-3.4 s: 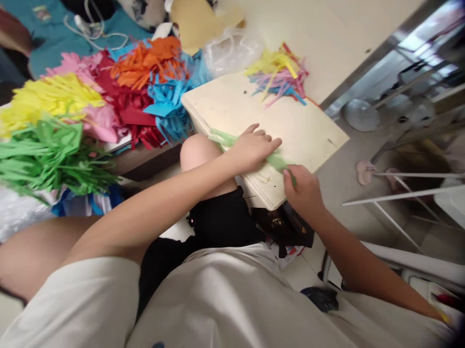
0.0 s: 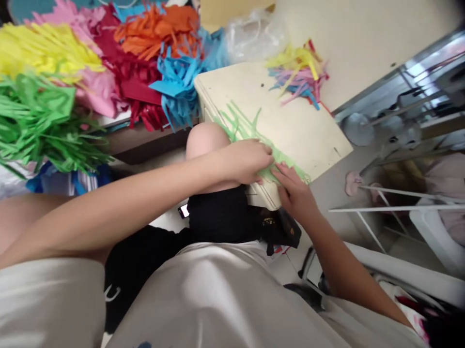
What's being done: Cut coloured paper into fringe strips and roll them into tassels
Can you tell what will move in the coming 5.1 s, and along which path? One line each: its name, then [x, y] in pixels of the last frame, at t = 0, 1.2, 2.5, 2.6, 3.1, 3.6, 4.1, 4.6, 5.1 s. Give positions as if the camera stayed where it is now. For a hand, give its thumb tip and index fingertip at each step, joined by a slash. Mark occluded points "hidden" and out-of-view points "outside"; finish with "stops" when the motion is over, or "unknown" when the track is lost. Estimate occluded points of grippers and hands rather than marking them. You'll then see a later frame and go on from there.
left hand: [259, 176]/[267, 166] [261, 157]/[249, 155] [281, 195]/[284, 172] [278, 197]/[279, 170] [275, 198]/[273, 168] [273, 197]/[274, 167] [273, 194]/[275, 165] [254, 177]/[257, 173] [256, 168]/[249, 170]
right hand: [279, 186]/[267, 171] [287, 171]/[289, 179] [287, 169]/[286, 177] [287, 169]/[286, 176] [288, 169]/[287, 177] [288, 169]/[288, 176] [276, 186]/[276, 171] [280, 191]/[275, 184] [282, 185]/[278, 186]

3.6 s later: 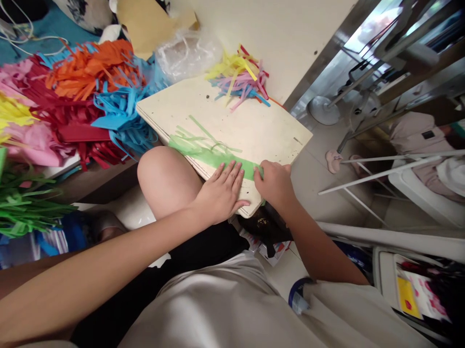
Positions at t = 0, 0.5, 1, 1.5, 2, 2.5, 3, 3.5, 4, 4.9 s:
green fringed paper strip: [234, 162] [235, 162] [235, 177] [234, 176] [234, 175] [233, 175] stops
left hand: [248, 201]/[242, 170] [246, 198]/[242, 168] [222, 186]/[226, 181] [221, 176]/[217, 180] [224, 169]/[215, 174] [223, 166]/[216, 170] [222, 164]/[219, 166] [225, 187]/[235, 176] [217, 185]/[224, 182] [213, 174]/[213, 180]
right hand: [257, 168]/[260, 174] [248, 189]/[246, 173] [251, 193]/[247, 186] [252, 187]/[250, 188] [253, 177]/[258, 186] [252, 174]/[257, 183] [253, 174]/[257, 182] [242, 185]/[239, 175] [245, 194]/[240, 181] [251, 186]/[250, 189]

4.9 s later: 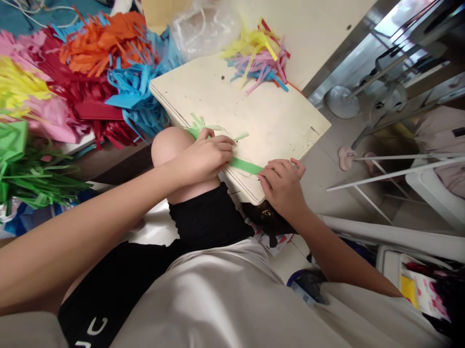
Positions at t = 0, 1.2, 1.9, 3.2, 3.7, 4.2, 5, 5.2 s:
left hand: [225, 160]/[224, 167] [236, 162]/[233, 167] [233, 154]/[228, 158] [232, 151]/[231, 156] [234, 160]/[230, 166] [233, 161]/[227, 165] [237, 155]/[230, 159] [234, 152]/[229, 157]
right hand: [262, 175]/[261, 178] [262, 175]/[262, 175] [269, 171]/[271, 177] [269, 169]/[270, 173] [270, 172]/[261, 173] [268, 173]/[261, 173] [265, 169]/[264, 173] [266, 169]/[267, 173]

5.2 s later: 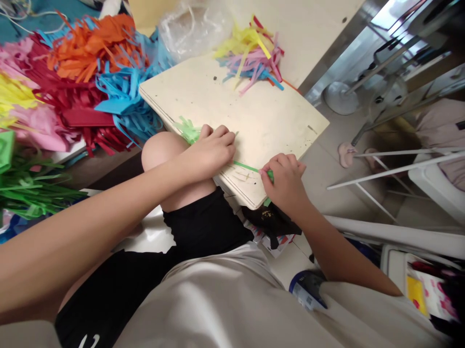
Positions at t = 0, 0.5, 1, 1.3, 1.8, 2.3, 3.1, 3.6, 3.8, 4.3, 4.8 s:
green fringed paper strip: [245, 166] [244, 166] [244, 165] [246, 166] [246, 171] [241, 177] outside outside [10, 157] outside outside
left hand: [229, 155]/[224, 160] [229, 155]/[222, 158] [231, 157]/[221, 146] [233, 158]/[237, 161] [240, 181]/[236, 176] [237, 174]/[236, 179] outside outside outside outside outside
right hand: [263, 171]/[265, 175] [262, 169]/[266, 175] [266, 168]/[263, 171] [267, 172]/[255, 172] [251, 175]/[255, 177] [245, 183]/[252, 185] outside outside outside/[21, 137] outside outside

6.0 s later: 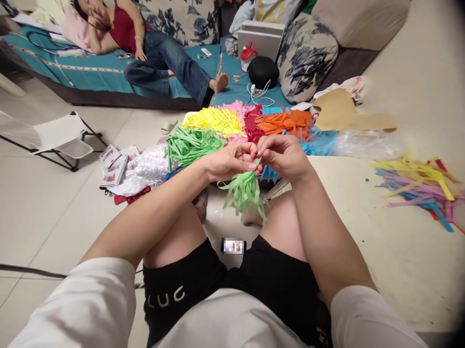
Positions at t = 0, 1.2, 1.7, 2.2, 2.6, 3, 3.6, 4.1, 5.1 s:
green fringed paper strip: [246, 186] [242, 187] [238, 189] [249, 191] [241, 182] [238, 186] stops
left hand: [261, 170]/[254, 159] [272, 176]/[261, 163] [281, 169]/[264, 168] [283, 171]/[270, 171] [269, 153]/[260, 161] [263, 158]/[256, 167] [260, 159]/[254, 167] [262, 160]/[256, 157] [260, 160]/[257, 162]
right hand: [264, 153]/[259, 156] [350, 140]/[358, 141] [341, 137]/[349, 135] [383, 102]/[369, 113] [263, 137]/[263, 140] [262, 149]/[267, 143] [262, 151]/[266, 145] [262, 153]/[264, 147] [260, 153]/[264, 156]

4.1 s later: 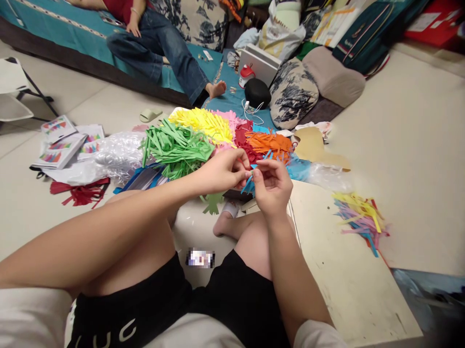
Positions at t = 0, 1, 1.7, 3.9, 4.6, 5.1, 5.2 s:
green fringed paper strip: [218, 196] [218, 194] [231, 179] [374, 206] stops
right hand: [254, 169]/[256, 164] [252, 168]/[253, 171] [263, 160]/[264, 167] [273, 150]/[278, 150] [276, 147]/[283, 147] [277, 140]/[283, 141] [282, 136]/[285, 137]

